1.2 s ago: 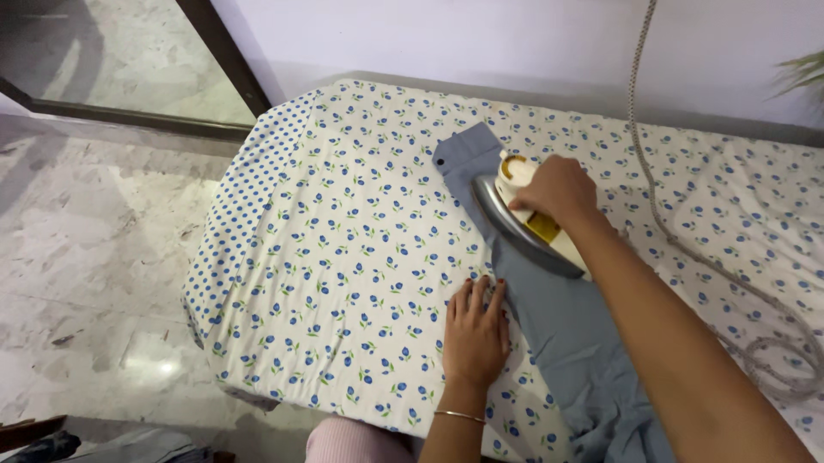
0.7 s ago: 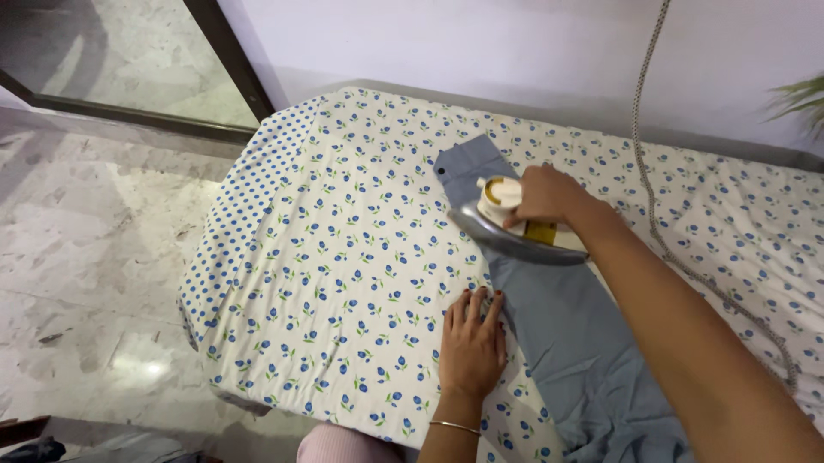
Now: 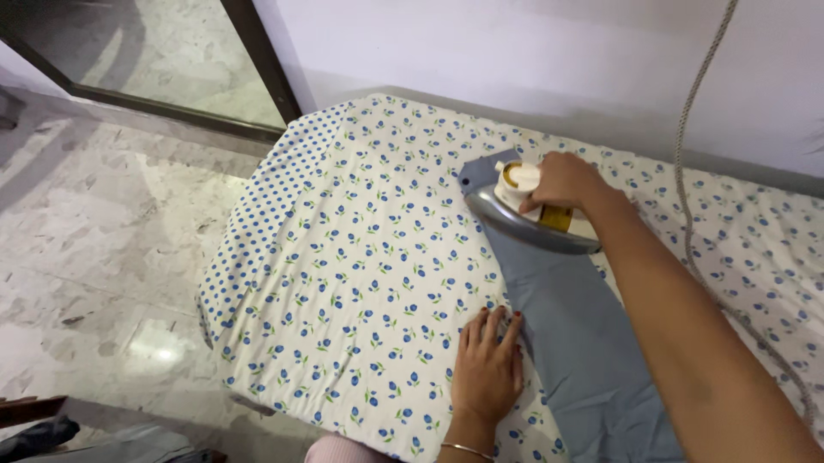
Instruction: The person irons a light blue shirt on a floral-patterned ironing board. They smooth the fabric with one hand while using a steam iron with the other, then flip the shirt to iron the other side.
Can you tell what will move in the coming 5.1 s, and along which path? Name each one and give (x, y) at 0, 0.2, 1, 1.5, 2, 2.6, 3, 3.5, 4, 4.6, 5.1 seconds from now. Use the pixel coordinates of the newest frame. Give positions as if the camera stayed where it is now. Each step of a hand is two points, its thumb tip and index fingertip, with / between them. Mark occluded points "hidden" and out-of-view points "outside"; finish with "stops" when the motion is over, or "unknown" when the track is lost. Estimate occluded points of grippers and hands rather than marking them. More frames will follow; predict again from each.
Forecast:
white and silver clothes iron: (534, 213) (535, 237) (535, 212) (563, 228) (532, 198) (524, 192) (547, 209) (607, 282) (598, 319) (566, 253) (578, 320)
right hand: (525, 214)/(543, 178) (530, 240)/(548, 206) (527, 212)/(547, 179) (544, 214)/(579, 204) (514, 186)/(552, 160) (508, 181)/(537, 161) (526, 191)/(564, 176) (586, 261)/(627, 244) (578, 311)/(623, 295) (553, 247)/(590, 227) (564, 325)/(592, 292)

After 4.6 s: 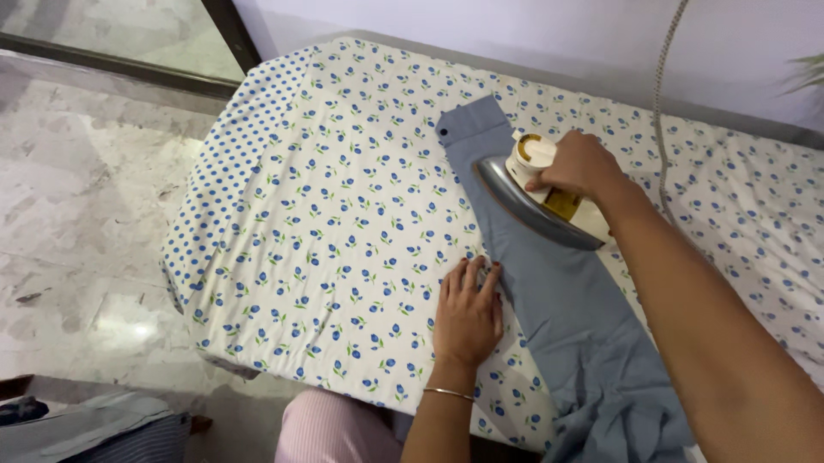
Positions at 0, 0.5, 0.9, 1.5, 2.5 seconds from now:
white and silver clothes iron: (543, 198) (553, 262) (590, 316) (609, 371) (616, 309)
left hand: (495, 297)/(495, 265) (495, 297)/(482, 264) (571, 331)/(571, 284) (602, 385)/(595, 352) (610, 313)/(608, 278)
right hand: (530, 192)/(566, 172) (540, 267)/(567, 235) (563, 300)/(574, 275) (610, 356)/(613, 336) (609, 294)/(605, 283)

